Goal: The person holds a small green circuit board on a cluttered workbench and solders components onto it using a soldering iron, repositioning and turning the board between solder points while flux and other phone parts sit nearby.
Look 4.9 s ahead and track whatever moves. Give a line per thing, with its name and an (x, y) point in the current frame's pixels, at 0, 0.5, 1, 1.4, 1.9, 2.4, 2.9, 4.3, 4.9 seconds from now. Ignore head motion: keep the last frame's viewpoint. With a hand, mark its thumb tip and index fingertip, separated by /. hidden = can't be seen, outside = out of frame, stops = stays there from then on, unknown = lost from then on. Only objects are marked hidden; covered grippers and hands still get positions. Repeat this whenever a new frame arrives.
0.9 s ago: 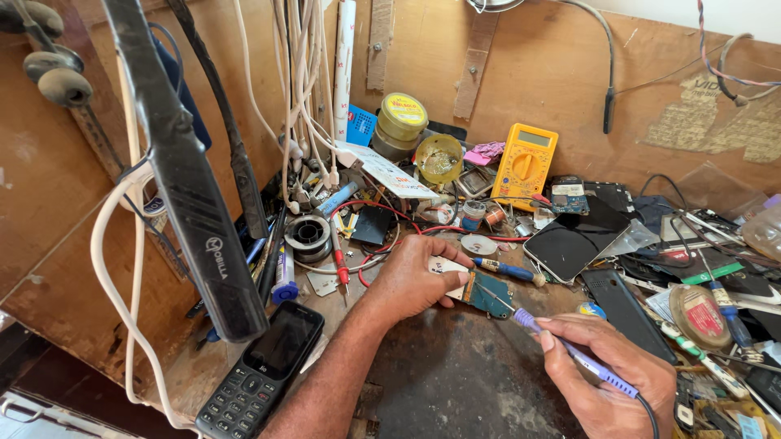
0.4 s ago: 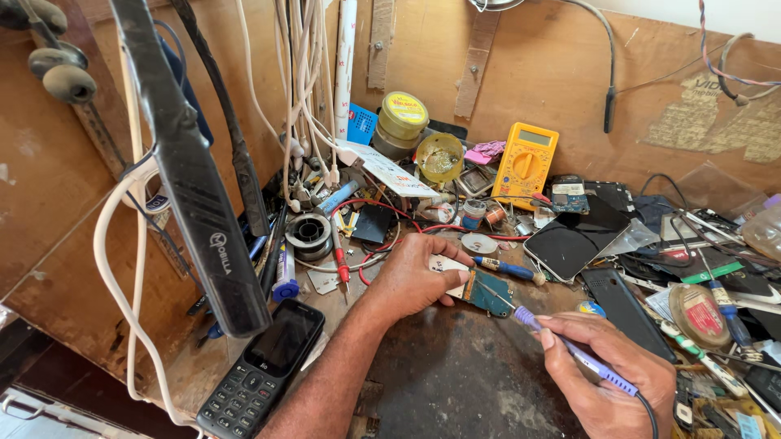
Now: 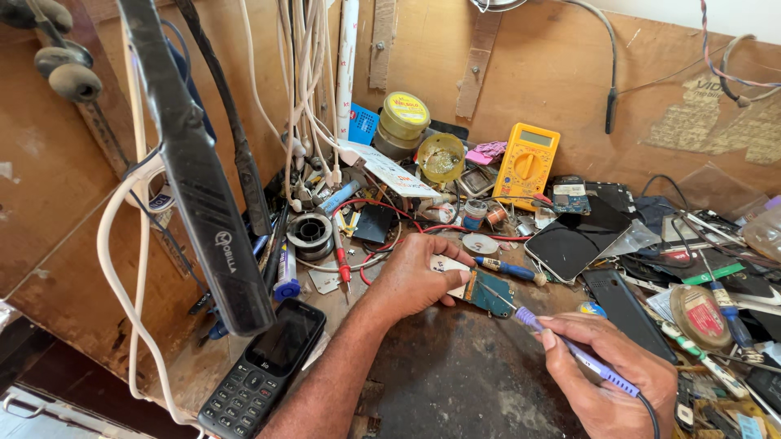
purple-handled soldering iron: (560, 343) (560, 342) (571, 338) (562, 341) (553, 342) (554, 342) (559, 344) (560, 344) (588, 336)
right hand: (549, 340)/(553, 325) (549, 342)/(552, 325) (558, 338)/(563, 316) (547, 335)/(553, 318) (541, 341)/(545, 321) (541, 342)/(543, 324) (546, 342)/(547, 324) (547, 342)/(550, 323) (584, 329)/(577, 313)

